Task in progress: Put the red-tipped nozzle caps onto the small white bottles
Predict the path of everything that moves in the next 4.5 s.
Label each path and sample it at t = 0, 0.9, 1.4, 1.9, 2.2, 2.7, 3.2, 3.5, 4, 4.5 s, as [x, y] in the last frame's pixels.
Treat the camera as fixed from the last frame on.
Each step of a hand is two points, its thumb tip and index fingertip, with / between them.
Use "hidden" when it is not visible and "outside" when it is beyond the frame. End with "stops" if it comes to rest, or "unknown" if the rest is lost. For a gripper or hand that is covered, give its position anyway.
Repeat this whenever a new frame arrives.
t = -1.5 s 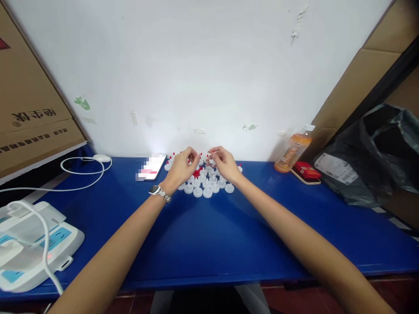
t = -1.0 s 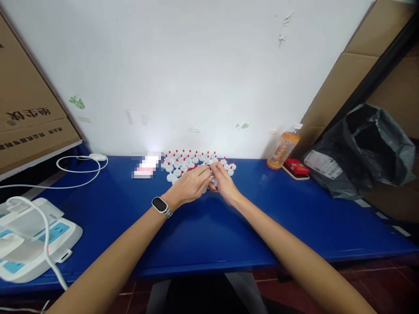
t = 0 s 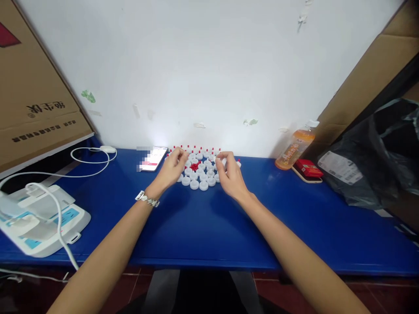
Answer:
white plastic nozzle cap: [223, 162] [206, 155] [201, 157] [200, 158] [200, 159] [199, 158] hidden hidden hidden hidden
white plastic nozzle cap: hidden hidden hidden hidden hidden hidden hidden hidden [215, 180] [206, 170]
left hand: [187, 154]/[185, 161] [192, 168]/[191, 171] [192, 168]/[191, 172] [189, 167]/[188, 170] [187, 165]/[186, 168] [188, 164]/[187, 169] [192, 161]/[191, 166] [203, 167]/[205, 162] [212, 178]/[210, 181] [200, 159]/[199, 174]
right hand: [218, 161]/[216, 159] [207, 152]/[206, 152] [204, 154]/[203, 157] [203, 157]/[201, 158] [200, 157]/[200, 160] [198, 154]/[198, 154] [209, 147]/[205, 147] [208, 159]/[204, 158] [207, 164]/[210, 175] [207, 170]/[205, 167]

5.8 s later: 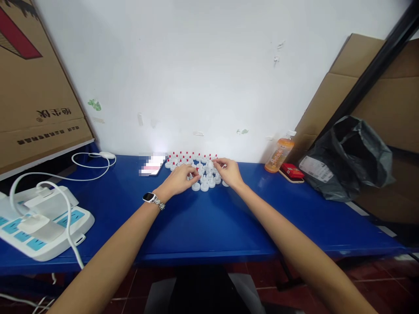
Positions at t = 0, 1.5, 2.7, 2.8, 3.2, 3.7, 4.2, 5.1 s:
white plastic nozzle cap: hidden hidden [208, 178] [207, 178] [208, 171] [213, 166] [210, 165] [203, 163]
left hand: [200, 178]/[198, 180] [191, 164]/[193, 167] [207, 173]/[205, 175] [207, 172]/[205, 178] [195, 156]/[192, 170] [196, 163]/[196, 163] [198, 177]/[195, 180] [199, 181]/[195, 185]
right hand: [214, 163]/[211, 163] [206, 152]/[202, 153] [205, 164]/[207, 178] [206, 164]/[207, 178] [202, 168]/[204, 167] [212, 163]/[209, 170] [207, 161]/[207, 163] [203, 157]/[202, 160]

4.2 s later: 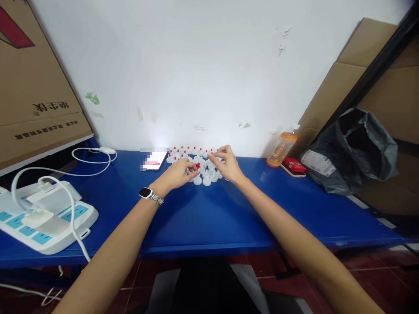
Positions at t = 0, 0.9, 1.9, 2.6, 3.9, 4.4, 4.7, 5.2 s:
white plastic nozzle cap: hidden hidden hidden [209, 165] [222, 160] [211, 162] [197, 156] [191, 157]
left hand: [200, 172]/[197, 174] [201, 176]/[197, 179] [202, 168]/[200, 164] [208, 165]/[203, 173] [199, 159]/[198, 159] [201, 178]/[201, 175] [190, 168]/[191, 168] [186, 169]/[187, 171]
right hand: [209, 155]/[208, 158] [204, 152]/[203, 155] [212, 154]/[215, 151] [211, 161]/[208, 170] [218, 162]/[218, 155] [209, 159]/[211, 161] [197, 149]/[195, 150] [192, 152]/[191, 154]

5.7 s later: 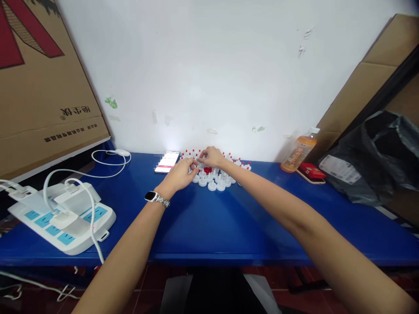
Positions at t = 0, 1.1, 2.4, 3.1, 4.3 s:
white plastic nozzle cap: hidden [237, 177] [234, 161] [223, 163] [200, 164]
left hand: [198, 169]/[198, 167] [234, 172]/[231, 174] [211, 162]/[210, 162] [208, 178]/[204, 179] [202, 179]/[201, 180]
right hand: [201, 158]/[201, 158] [230, 163]/[230, 161] [232, 163]/[231, 158] [222, 158]/[221, 159] [199, 158]/[199, 162]

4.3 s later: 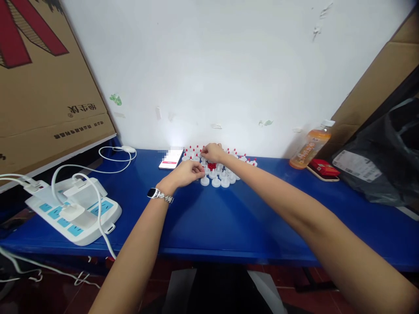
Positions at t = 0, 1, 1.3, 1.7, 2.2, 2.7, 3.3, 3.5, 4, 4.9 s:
white plastic nozzle cap: hidden hidden hidden [232, 161] [234, 157] [236, 154] [215, 152] [204, 151] [201, 156] hidden
left hand: [204, 175]/[204, 176] [207, 173]/[204, 175] [205, 165]/[203, 170] [218, 159]/[217, 164] [232, 167]/[229, 171] [217, 152]/[213, 157] [198, 157]/[195, 160] [195, 158]/[193, 162] [190, 158]/[188, 164] [206, 158]/[204, 162]
right hand: [202, 154]/[202, 158] [200, 150]/[201, 150] [208, 142]/[206, 143] [226, 150]/[221, 152] [225, 151]/[222, 155] [235, 151]/[233, 150] [215, 147]/[213, 147] [204, 147]/[201, 147] [201, 152]/[200, 150] [213, 153]/[213, 154]

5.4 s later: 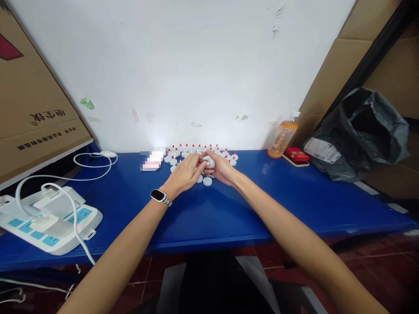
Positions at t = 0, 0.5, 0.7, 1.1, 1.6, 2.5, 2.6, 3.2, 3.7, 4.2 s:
white plastic nozzle cap: [209, 162] [209, 162] [204, 161] [217, 153] [219, 156] [208, 152] [208, 151] hidden hidden hidden
left hand: [204, 164]/[202, 165] [208, 167]/[203, 173] [202, 159]/[198, 170] [192, 153]/[190, 156] [198, 168]/[196, 169] [192, 175]/[193, 175] [193, 174]/[193, 174] [194, 164]/[193, 166] [202, 162]/[202, 162] [198, 158]/[196, 165]
right hand: [205, 150]/[203, 159] [204, 148]/[203, 159] [205, 151]/[203, 159] [214, 150]/[213, 149] [217, 152]/[217, 151] [207, 148]/[208, 147] [206, 147]/[207, 146] [206, 139]/[205, 141] [200, 154]/[203, 156] [199, 157]/[202, 157]

